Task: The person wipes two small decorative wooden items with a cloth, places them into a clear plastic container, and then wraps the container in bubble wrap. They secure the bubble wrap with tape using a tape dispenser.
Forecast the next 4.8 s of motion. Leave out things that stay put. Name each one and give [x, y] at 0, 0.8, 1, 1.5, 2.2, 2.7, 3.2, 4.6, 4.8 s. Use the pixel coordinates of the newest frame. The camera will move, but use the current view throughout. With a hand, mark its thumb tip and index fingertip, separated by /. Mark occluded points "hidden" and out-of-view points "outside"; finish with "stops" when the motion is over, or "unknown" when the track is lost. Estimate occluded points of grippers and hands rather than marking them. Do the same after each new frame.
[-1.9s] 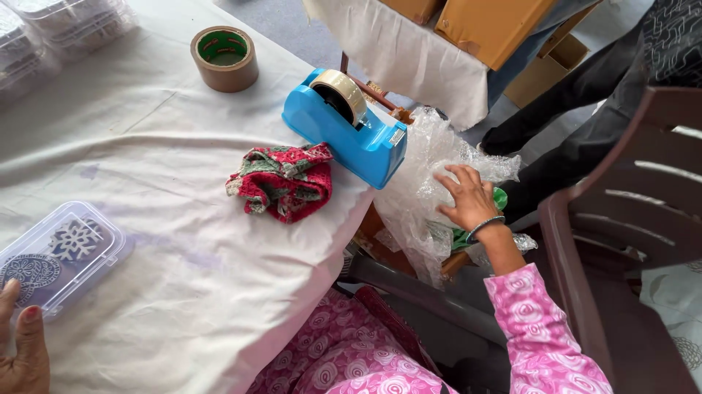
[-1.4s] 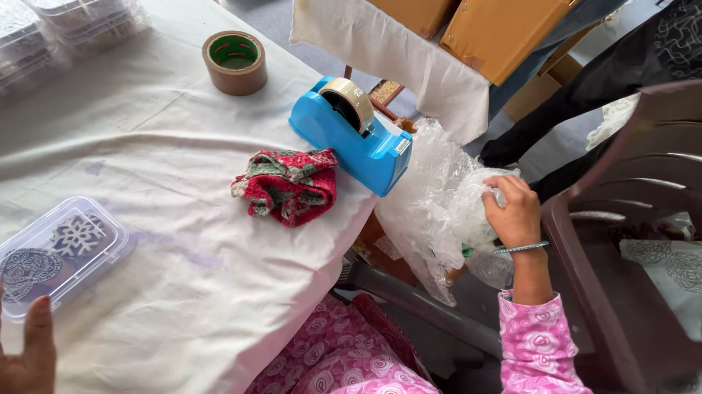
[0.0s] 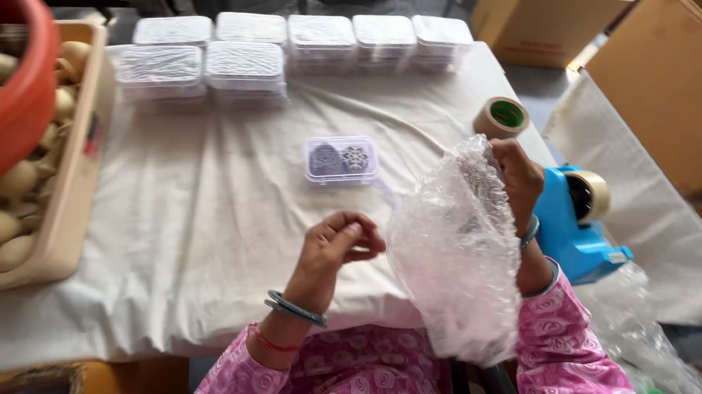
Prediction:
sheet of bubble wrap: [458, 252] [351, 223] [338, 237] [319, 214] [334, 158] [360, 162] [348, 166] [335, 225] [325, 218]
left hand: [360, 228]/[375, 231] [301, 194]/[304, 191] [297, 194]/[300, 200] [274, 182]/[269, 213] [245, 186]/[252, 155] [286, 185]/[286, 184] [295, 182]/[290, 178] [262, 176]/[267, 177] [261, 175]/[266, 177]
right hand: [474, 159]/[483, 163] [409, 160]/[419, 154] [366, 262]/[358, 216] [352, 208]/[360, 208] [378, 119]/[372, 124] [399, 110]/[395, 117] [389, 117]/[386, 118] [317, 192]/[302, 164] [321, 191]/[324, 194]

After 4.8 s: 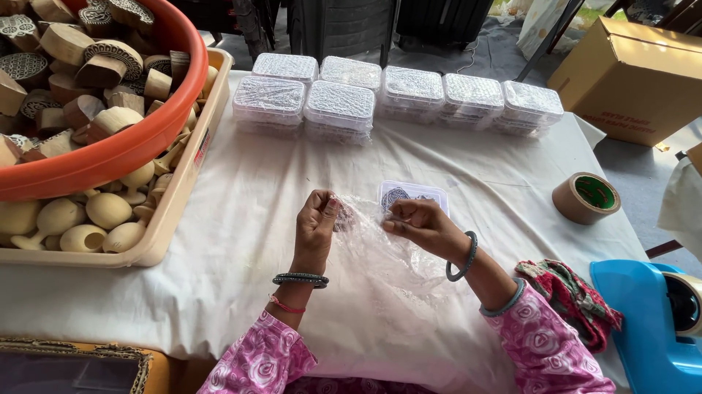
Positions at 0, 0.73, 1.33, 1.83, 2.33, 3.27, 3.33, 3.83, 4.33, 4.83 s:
sheet of bubble wrap: [389, 252] [396, 246] [391, 258] [391, 246] [415, 247] [394, 225] [397, 221] [413, 226] [411, 214] [403, 223]
left hand: [335, 199]/[338, 201] [341, 197]/[345, 196] [352, 210]/[348, 212] [301, 190]/[304, 185] [414, 250]/[362, 213] [313, 204]/[308, 202] [317, 200]/[305, 181] [370, 188]/[367, 175] [339, 176]/[333, 176] [347, 179]/[342, 180]
right hand: [389, 225]/[390, 227] [429, 177]/[426, 173] [380, 223]/[388, 221] [412, 212]/[421, 206] [425, 190]/[439, 196] [440, 151]/[450, 159] [435, 149]/[446, 156] [473, 163]/[489, 149] [492, 195]/[490, 206] [438, 204]/[437, 184]

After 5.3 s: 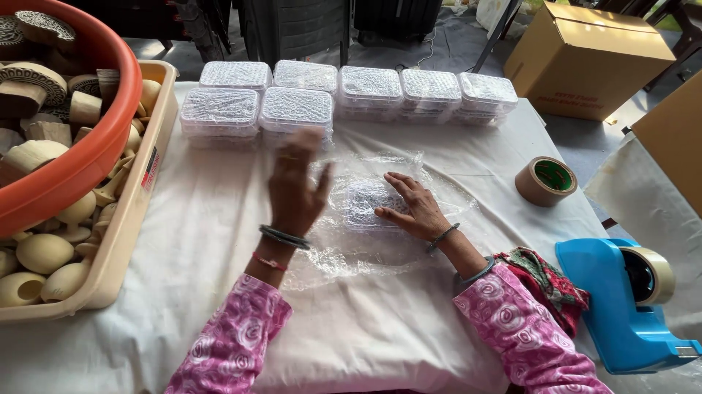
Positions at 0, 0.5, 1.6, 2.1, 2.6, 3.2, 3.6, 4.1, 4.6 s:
clear plastic container with carved wooden pieces: [378, 205] [381, 209] [393, 203] [390, 203] [392, 201] [388, 197] [392, 200] stops
sheet of bubble wrap: [371, 219] [375, 212] [397, 226] [393, 228] [396, 232] [394, 211] [393, 201] [399, 203] [392, 203]
left hand: [332, 169]/[319, 140] [362, 244]/[358, 174] [396, 221]/[390, 180] [383, 225]/[385, 168] [383, 222]/[372, 195] [394, 193]/[382, 194] [395, 189]/[376, 207] [380, 179]/[364, 196] [381, 178]/[366, 194]
right hand: [378, 212]/[387, 174] [403, 251]/[401, 178] [427, 191]/[442, 153] [429, 191]/[430, 152] [446, 218]/[442, 211] [388, 282]/[388, 246] [423, 182]/[423, 181] [398, 268]/[401, 253] [438, 206]/[446, 189]

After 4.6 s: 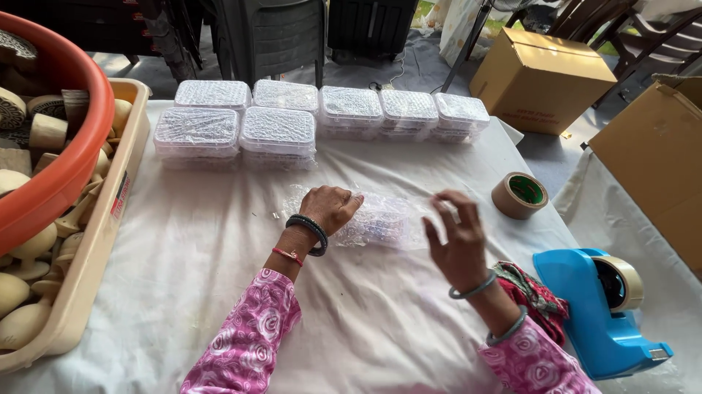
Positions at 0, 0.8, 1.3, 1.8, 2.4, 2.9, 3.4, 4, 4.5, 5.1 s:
clear plastic container with carved wooden pieces: [371, 221] [366, 212] [367, 216] [372, 220] [371, 221] [368, 221] [389, 227] [364, 230] [363, 231] [357, 234]
sheet of bubble wrap: [373, 221] [371, 214] [370, 216] [374, 218] [373, 220] [369, 221] [383, 226] [359, 231] [359, 230] [352, 231]
left hand: [360, 197]/[346, 212] [352, 236]/[363, 176] [316, 163]/[325, 173] [371, 227]/[371, 191] [362, 215]/[353, 208] [348, 204]/[338, 204] [377, 214]/[380, 185] [358, 211]/[349, 206] [348, 208]/[341, 207] [301, 200]/[297, 192]
right hand: [419, 223]/[425, 205] [373, 214]/[374, 188] [378, 217]/[382, 201] [386, 208]/[389, 206] [396, 211]/[402, 216] [391, 215]/[401, 203] [391, 216]/[400, 207] [387, 204]/[395, 212] [408, 200]/[417, 195] [361, 220]/[362, 197]

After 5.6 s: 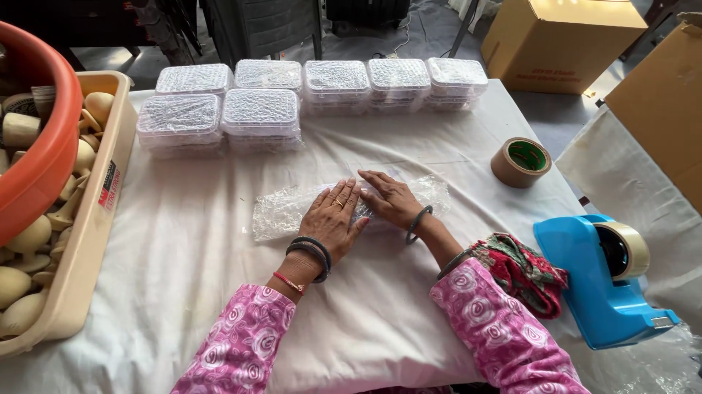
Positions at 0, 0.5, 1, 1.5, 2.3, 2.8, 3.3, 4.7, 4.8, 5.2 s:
strip of clear tape: hidden hidden hidden [660, 270] [632, 278] [641, 281] [659, 287] [645, 320] [643, 320] [636, 323]
right hand: [366, 191]/[364, 171] [382, 201]/[385, 169] [382, 230]/[402, 195] [685, 281]/[677, 274] [647, 289]/[641, 282] [668, 296]/[662, 283] [701, 317]/[694, 309] [657, 339]/[650, 332] [650, 336]/[645, 334] [642, 332]/[636, 330]

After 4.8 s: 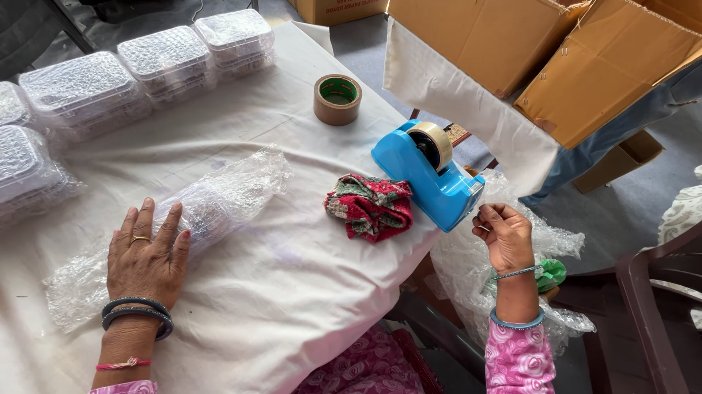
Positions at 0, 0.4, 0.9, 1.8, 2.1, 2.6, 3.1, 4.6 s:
sheet of bubble wrap: [186, 227] [188, 227] [183, 228] [184, 231] [185, 230] [178, 239] [179, 235] [178, 233]
strip of clear tape: [478, 199] [476, 203] [483, 200] [484, 200] [490, 204] [533, 247] [348, 265] [161, 186]
left hand: [189, 234]/[179, 205] [188, 235]/[178, 204] [189, 234]/[178, 203] [194, 231]/[183, 201] [192, 233]/[182, 203] [189, 236]/[178, 205] [189, 236]/[176, 206] [194, 236]/[153, 201]
right hand: [486, 209]/[484, 209] [481, 209]/[478, 209] [486, 205]/[485, 208] [486, 204]/[485, 209] [488, 209]/[489, 215] [565, 235]/[560, 241] [351, 272]/[353, 268] [184, 235]/[167, 192]

